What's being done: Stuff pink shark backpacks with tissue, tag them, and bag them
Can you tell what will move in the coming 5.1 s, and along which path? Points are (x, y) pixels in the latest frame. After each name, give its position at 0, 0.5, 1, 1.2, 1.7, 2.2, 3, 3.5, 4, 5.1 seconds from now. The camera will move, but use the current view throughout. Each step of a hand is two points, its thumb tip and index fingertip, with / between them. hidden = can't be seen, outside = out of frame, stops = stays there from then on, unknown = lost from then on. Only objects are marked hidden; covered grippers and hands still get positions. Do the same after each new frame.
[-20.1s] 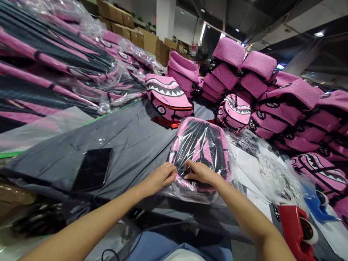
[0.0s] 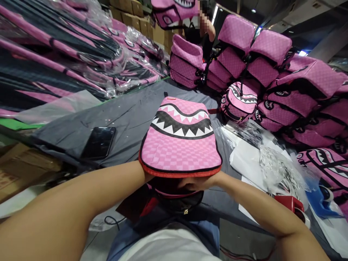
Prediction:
pink shark backpack with red lining: (181, 145) (179, 145) (181, 141) (179, 149) (179, 144) (179, 148) (189, 149) (195, 144) (195, 151) (195, 147)
right hand: (186, 185)/(177, 189) (194, 154)/(195, 150) (215, 161)/(213, 159) (226, 150)/(222, 148) (151, 138)/(148, 134) (155, 129)/(154, 128) (226, 174)/(222, 177) (226, 174)/(221, 171) unknown

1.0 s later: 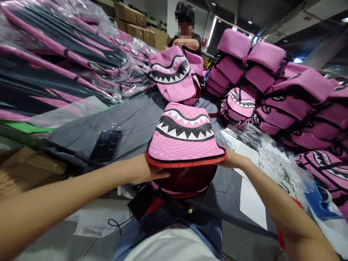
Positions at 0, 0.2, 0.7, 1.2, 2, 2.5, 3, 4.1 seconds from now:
pink shark backpack with red lining: (185, 144) (182, 152) (182, 147) (182, 151) (192, 151) (197, 147) (197, 154) (197, 150)
left hand: (165, 174)/(164, 167) (131, 157)/(134, 161) (154, 141)/(156, 142) (189, 182)/(188, 183) (183, 183)/(188, 188) (203, 196)/(210, 192) (218, 190)/(219, 189) (207, 201)/(206, 206)
right hand: (216, 163)/(214, 161) (227, 152)/(222, 151) (156, 141)/(153, 138) (160, 133)/(159, 132) (227, 175)/(223, 179) (226, 176)/(222, 173) unknown

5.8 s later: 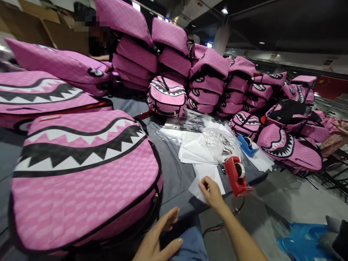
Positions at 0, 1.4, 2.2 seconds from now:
small white tissue sheet: (200, 186) outside (131, 233)
left hand: (181, 235)/(181, 208) (112, 256)/(121, 248) (122, 248)/(131, 232)
right hand: (199, 184)/(201, 189) (150, 219)/(139, 223) (149, 193)/(163, 188)

